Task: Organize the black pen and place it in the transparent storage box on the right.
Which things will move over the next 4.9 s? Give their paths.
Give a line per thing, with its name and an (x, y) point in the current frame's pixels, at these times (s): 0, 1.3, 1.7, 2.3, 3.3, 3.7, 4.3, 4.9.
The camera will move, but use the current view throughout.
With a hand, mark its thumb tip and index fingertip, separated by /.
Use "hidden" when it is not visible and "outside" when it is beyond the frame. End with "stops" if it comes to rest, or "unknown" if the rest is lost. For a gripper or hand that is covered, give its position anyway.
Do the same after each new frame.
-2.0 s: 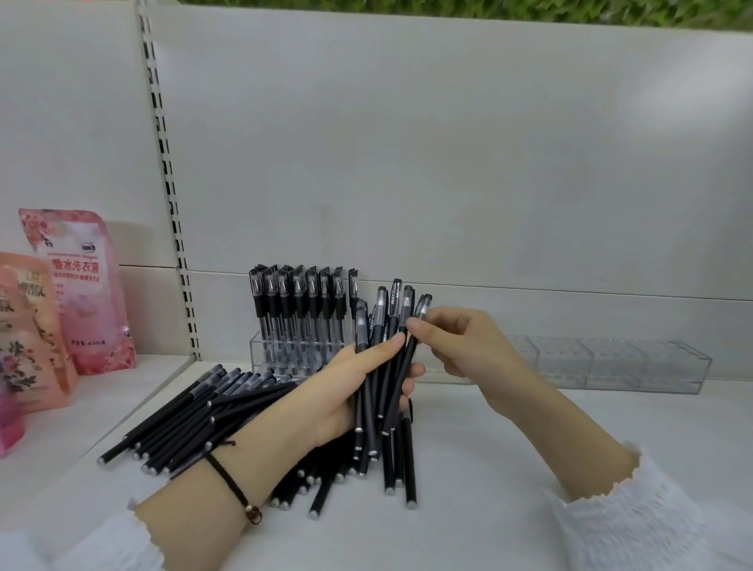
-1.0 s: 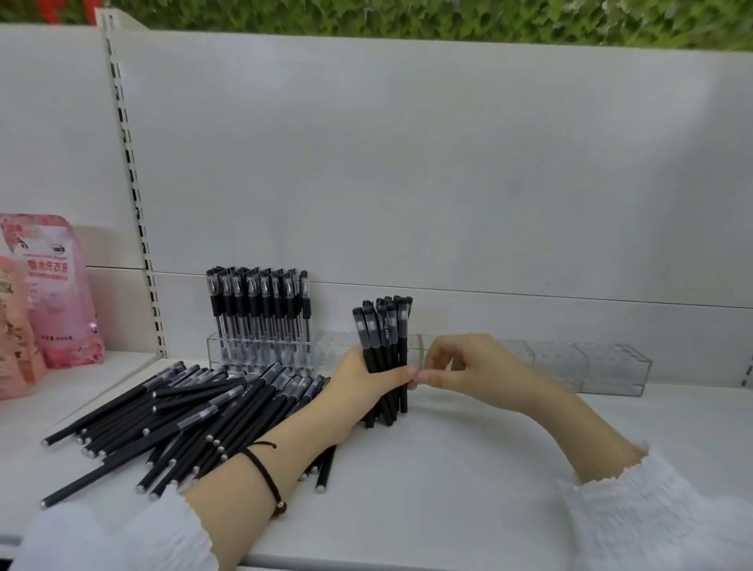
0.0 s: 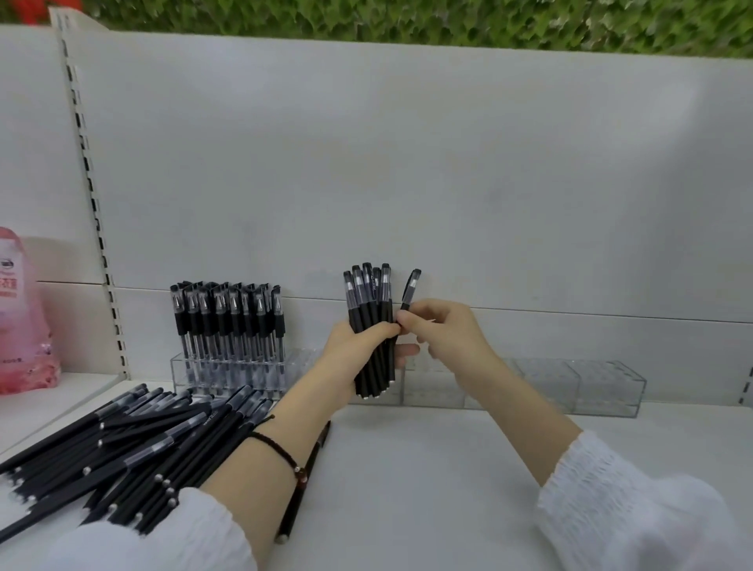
bunch of black pens: (372, 330) (365, 345) (351, 339) (365, 342) (355, 340) (367, 341) (373, 343) (355, 340)
black pen: (401, 316) (413, 339) (413, 339) hidden hidden hidden hidden hidden
black pen: hidden (406, 329) (441, 306) (413, 343) (414, 341) hidden hidden hidden
black pen: hidden hidden hidden hidden (436, 320) (415, 347) stops
black pen: hidden hidden hidden hidden hidden hidden (418, 321) (447, 313)
left hand: (399, 327)/(402, 318) (399, 337)/(400, 339) (379, 321)/(376, 329) (396, 327)/(384, 332) (382, 324)/(381, 324) (394, 327)/(395, 324) (403, 327)/(409, 329) (381, 319)/(378, 321)
right hand: (401, 312)/(397, 319) (407, 308)/(409, 310) (447, 289)/(444, 292) (412, 326)/(422, 321) (447, 286)/(445, 288) (415, 307)/(422, 316) (441, 284)/(433, 294) (458, 286)/(452, 283)

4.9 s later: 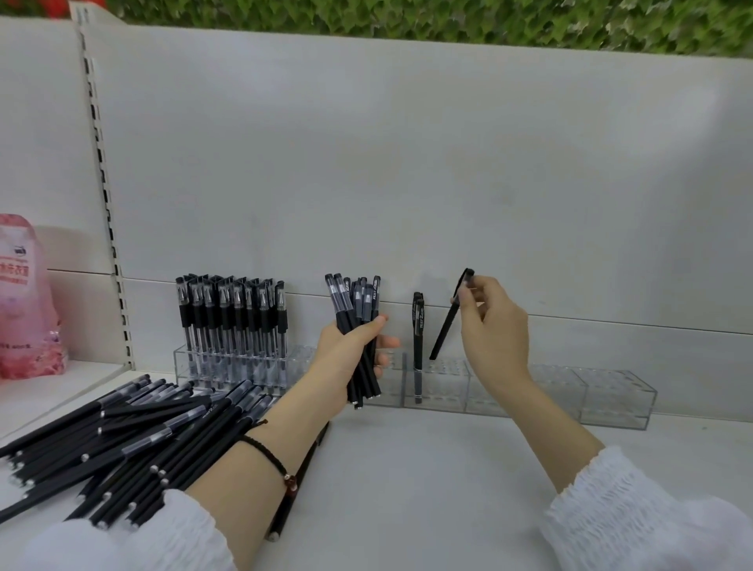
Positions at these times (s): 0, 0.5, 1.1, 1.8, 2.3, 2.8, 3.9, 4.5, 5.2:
bunch of black pens: (358, 338) (364, 342) (378, 349) (356, 344) (369, 345) (380, 350) (381, 349) (375, 355) (372, 352)
black pen: (452, 314) (436, 334) (432, 343) (432, 343) hidden hidden hidden hidden hidden
black pen: hidden hidden (404, 338) (462, 318) (433, 338) (433, 346) hidden hidden hidden
black pen: hidden hidden hidden hidden hidden (406, 337) (433, 349) stops
black pen: hidden hidden hidden hidden hidden hidden (403, 328) (454, 308) (448, 336)
left hand: (384, 318)/(381, 320) (389, 320)/(381, 323) (411, 332)/(409, 332) (377, 317)/(376, 324) (388, 321)/(388, 324) (405, 327)/(411, 327) (407, 325)/(410, 334) (402, 326)/(405, 332) (396, 323)/(396, 329)
right hand: (464, 287)/(458, 284) (437, 303)/(447, 292) (419, 304)/(420, 313) (481, 278)/(483, 281) (432, 297)/(436, 303) (423, 300)/(424, 318) (443, 299)/(443, 316) (476, 282)/(467, 292) (455, 313)/(455, 318)

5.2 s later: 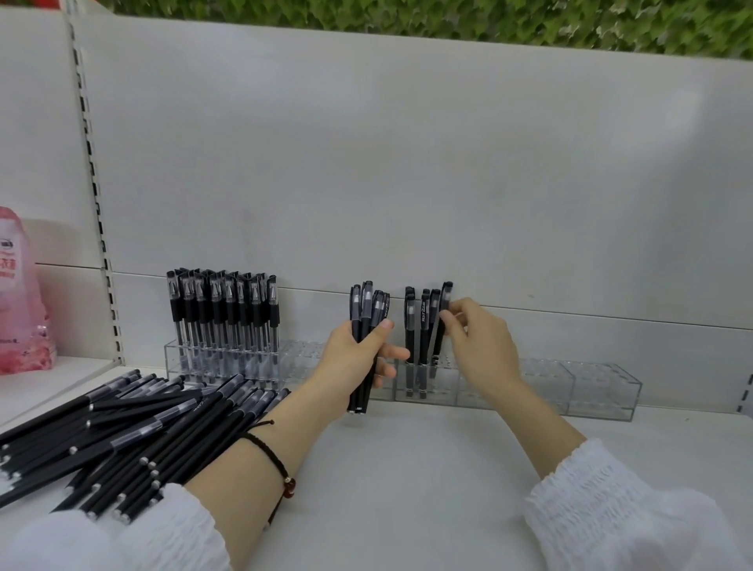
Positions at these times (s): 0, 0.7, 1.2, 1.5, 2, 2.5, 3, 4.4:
black pen: hidden (398, 344) (423, 317) (463, 302) (440, 338) (439, 340) hidden hidden
black pen: hidden hidden hidden hidden hidden (397, 345) (461, 311) hidden
left hand: (388, 317)/(388, 324) (404, 323)/(408, 320) (384, 313)/(386, 324) (386, 313)/(382, 331) (394, 321)/(397, 334) (403, 320)/(415, 323) (381, 315)/(394, 326) (399, 327)/(410, 341)
right hand: (446, 307)/(446, 312) (415, 298)/(419, 310) (447, 273)/(443, 284) (476, 267)/(475, 276) (442, 306)/(445, 314) (406, 312)/(409, 321) (472, 280)/(468, 282) (519, 267)/(515, 270)

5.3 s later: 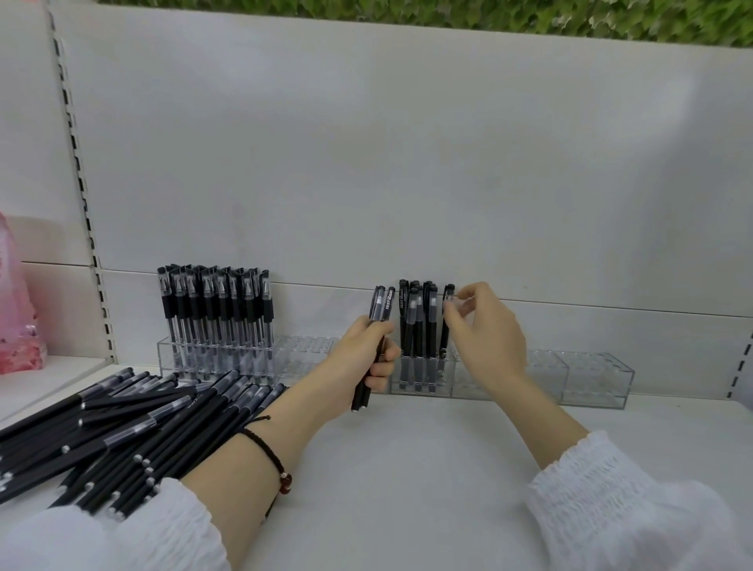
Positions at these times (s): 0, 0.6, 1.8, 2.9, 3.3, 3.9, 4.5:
black pen: hidden hidden (387, 348) (467, 307) (451, 338) hidden hidden
left hand: (391, 326)/(388, 333) (405, 315)/(416, 324) (399, 319)/(410, 334) (406, 349)/(391, 332) (393, 354)/(380, 346) (240, 380)/(224, 381) (251, 355)/(233, 359)
right hand: (449, 297)/(456, 297) (411, 288)/(408, 304) (412, 295)/(417, 314) (476, 268)/(479, 268) (452, 320)/(457, 326) (344, 392)/(340, 364) (277, 412)/(325, 412)

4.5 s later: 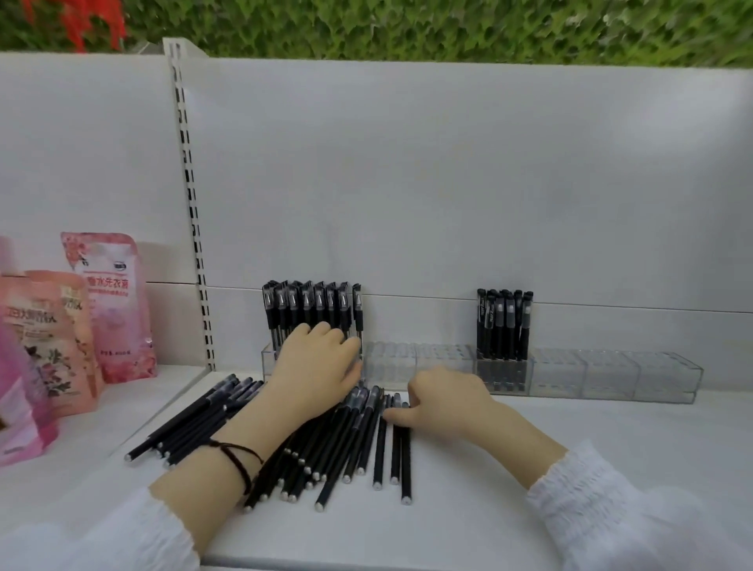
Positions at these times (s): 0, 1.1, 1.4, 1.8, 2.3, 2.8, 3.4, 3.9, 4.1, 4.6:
bunch of black pens: (398, 436) (371, 360) (349, 350) (344, 345) (336, 341) (341, 353) (351, 342) (332, 336) stops
pair of black pens: hidden (388, 445) (388, 445) (389, 444) (420, 417) (393, 365) (366, 329) hidden hidden hidden
left hand: (353, 360)/(339, 364) (359, 333)/(383, 355) (354, 339)/(367, 350) (346, 330)/(360, 338) (344, 327)/(357, 340) (351, 340)/(364, 353) (365, 330)/(372, 345) (339, 326)/(345, 338) stops
right hand: (382, 410)/(427, 409) (365, 331)/(367, 334) (378, 330)/(383, 355) (366, 416)/(397, 416) (403, 418)/(419, 409) (383, 353)/(398, 359) (369, 317)/(377, 340) (352, 423)/(382, 414) (352, 421)/(378, 403) (358, 412)/(387, 390)

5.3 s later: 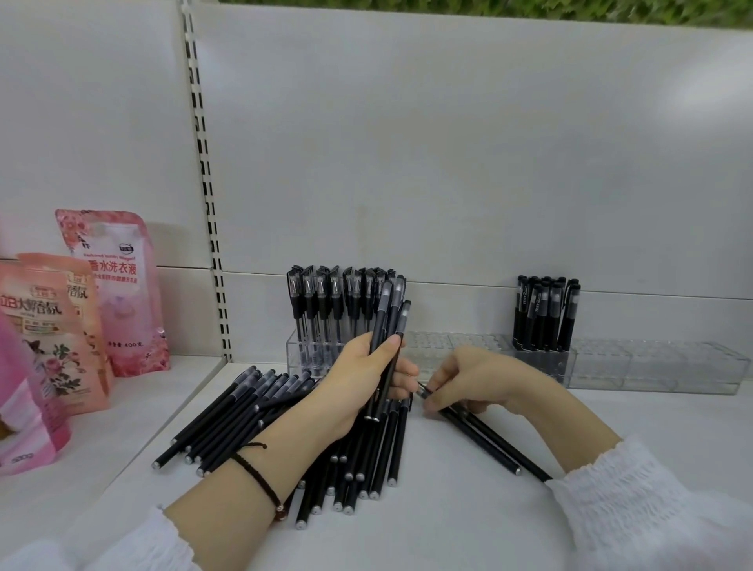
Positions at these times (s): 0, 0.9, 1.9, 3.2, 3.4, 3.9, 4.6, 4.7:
bunch of black pens: (386, 346) (401, 353) (367, 332) (350, 325) (328, 319) (334, 318) (351, 330) (353, 330)
few black pens: (480, 432) (420, 347) hidden hidden hidden hidden hidden hidden
pair of black pens: hidden hidden hidden (381, 445) (381, 445) (384, 440) (455, 426) (453, 415)
left hand: (397, 334)/(405, 346) (431, 341)/(434, 353) (390, 317)/(397, 335) (387, 316)/(365, 324) (362, 305)/(344, 314) (370, 307)/(354, 315) (383, 319)/(374, 330) (384, 318)/(374, 331)
right hand: (422, 408)/(429, 395) (428, 300)/(438, 298) (426, 416)/(428, 383) (397, 340)/(409, 350) (387, 383)/(401, 387) (366, 404)/(401, 393) (412, 409)/(419, 397) (414, 397)/(420, 392)

